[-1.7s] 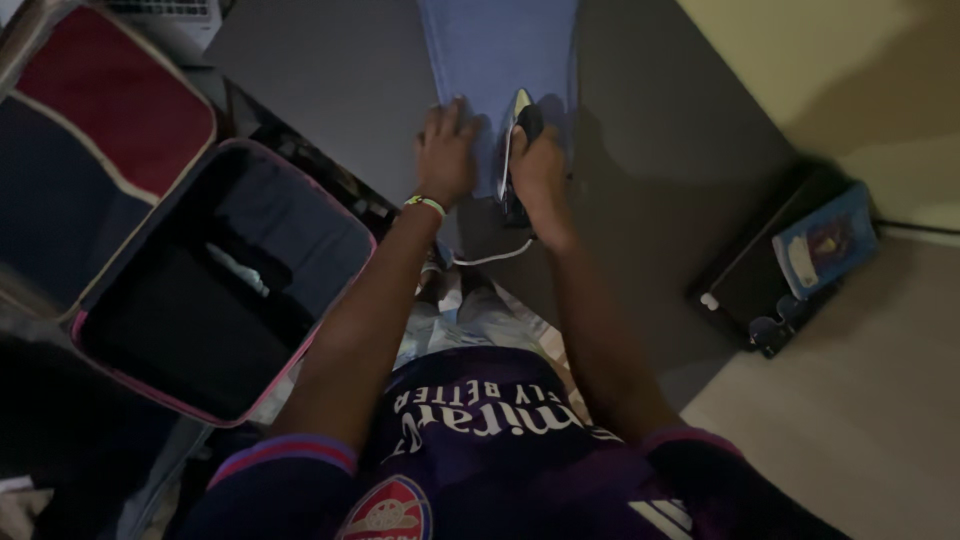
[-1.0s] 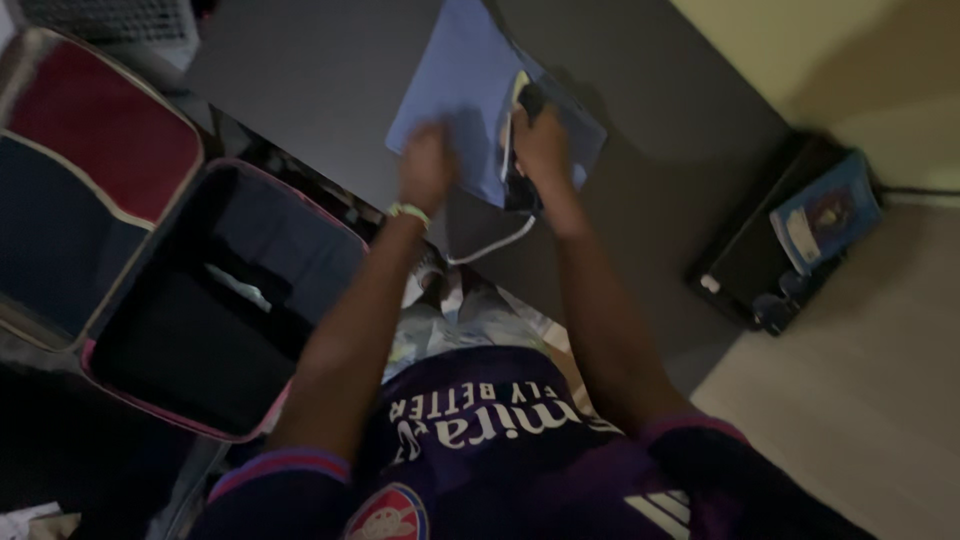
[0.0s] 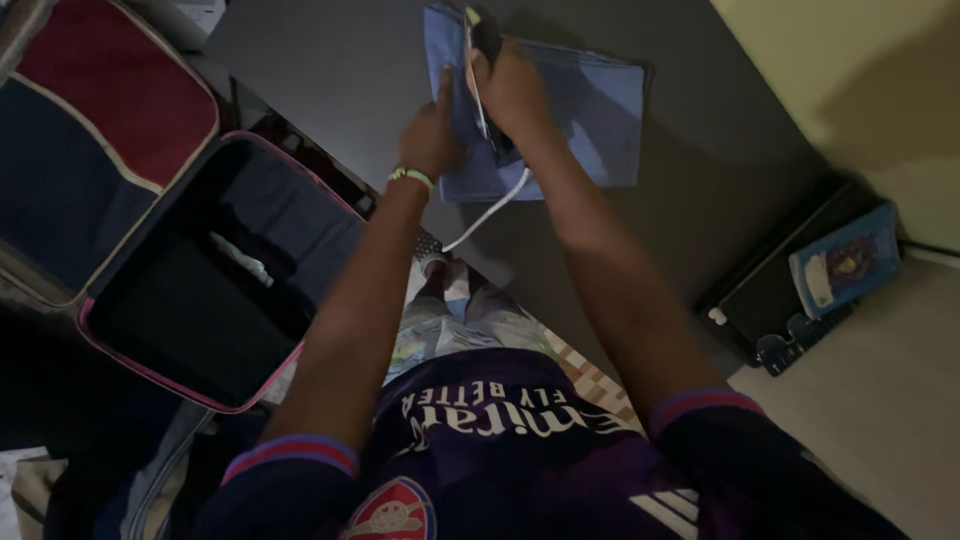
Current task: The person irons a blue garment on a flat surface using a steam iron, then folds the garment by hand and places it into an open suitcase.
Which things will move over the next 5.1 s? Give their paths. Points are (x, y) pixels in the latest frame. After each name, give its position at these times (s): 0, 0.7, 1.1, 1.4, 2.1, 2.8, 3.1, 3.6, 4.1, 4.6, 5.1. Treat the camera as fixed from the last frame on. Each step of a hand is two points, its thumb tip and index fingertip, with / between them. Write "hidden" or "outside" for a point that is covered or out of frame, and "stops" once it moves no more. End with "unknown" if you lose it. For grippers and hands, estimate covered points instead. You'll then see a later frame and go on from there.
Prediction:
black steam iron: (490, 84) (506, 144) (477, 118) (523, 115) (591, 108) (580, 148) (566, 132) (572, 121) (581, 89) (549, 137) (557, 99)
folded blue garment: (537, 114) (525, 138) (529, 134) (537, 129) (534, 106) (541, 111) (522, 116) (513, 141) (513, 140) (491, 95) (486, 111)
left hand: (464, 153)/(444, 64) (468, 187)/(416, 118) (481, 177)/(429, 114) (487, 189)/(429, 109) (510, 131)/(540, 90) (511, 132)/(535, 97) (502, 167)/(505, 118) (516, 136)/(539, 86) (510, 115)/(525, 68) (468, 111)/(466, 26) (480, 193)/(461, 125)
right hand: (475, 55)/(500, 52) (499, 118)/(518, 111) (465, 97)/(487, 88) (507, 98)/(533, 90) (598, 78)/(603, 91) (592, 108)/(600, 131) (580, 90)/(578, 122) (582, 81)/(601, 95) (587, 47)/(605, 60) (551, 108)/(562, 124) (569, 60)/(585, 74)

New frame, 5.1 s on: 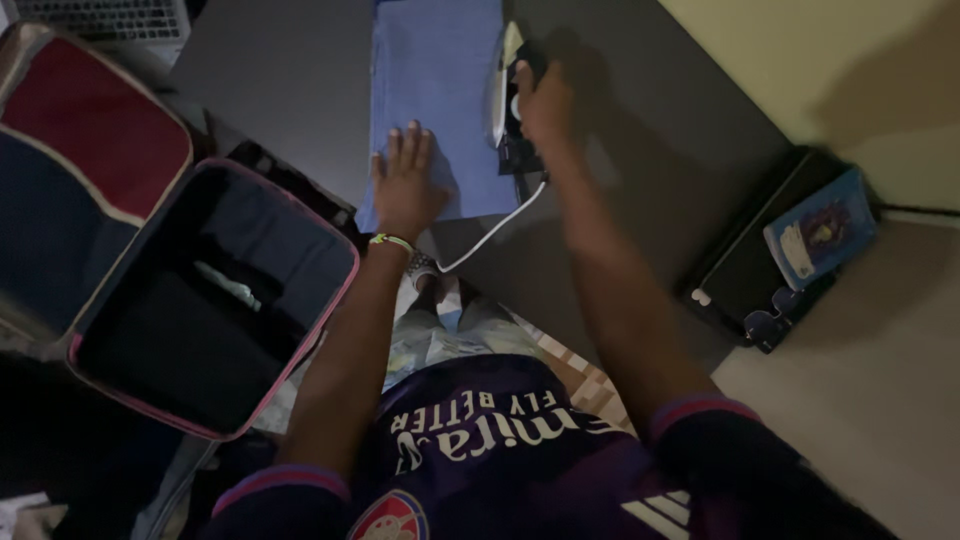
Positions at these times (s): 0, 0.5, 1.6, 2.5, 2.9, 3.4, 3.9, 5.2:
black steam iron: (518, 99) (466, 145) (482, 157) (504, 177) (449, 192) (410, 153) (411, 182) (361, 182)
folded blue garment: (441, 114) (443, 118) (455, 134) (498, 146) (531, 187) (531, 187) (531, 187) (538, 174)
left hand: (450, 196)/(425, 131) (404, 198)/(398, 181) (418, 181)/(408, 155) (447, 183)/(461, 158) (435, 206)/(429, 196) (418, 218)/(403, 206) (412, 233)/(388, 217) (540, 233)/(538, 232)
right hand: (524, 61)/(542, 73) (462, 112)/(479, 123) (471, 125)/(491, 133) (514, 146)/(509, 168) (446, 187)/(450, 196) (423, 210)/(423, 193) (423, 236)/(424, 212) (583, 211)/(580, 210)

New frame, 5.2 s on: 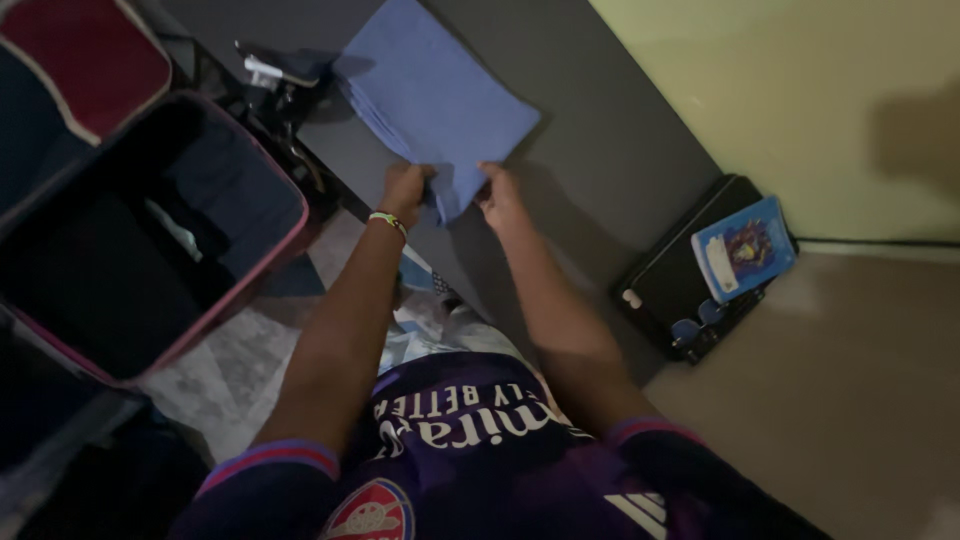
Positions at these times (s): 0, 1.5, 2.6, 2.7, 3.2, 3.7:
folded blue garment: (432, 102) (82, 305) (44, 283) (41, 282) (40, 259) (99, 251)
left hand: (431, 165)/(431, 167) (55, 341)/(86, 302) (126, 351)/(126, 361) (124, 349)/(120, 358) (75, 295)/(52, 285) (98, 246)/(57, 233)
right hand: (479, 160)/(479, 164) (199, 277)/(178, 243) (56, 238)/(33, 240) (51, 236)/(29, 238) (79, 232)/(43, 223) (134, 214)/(118, 193)

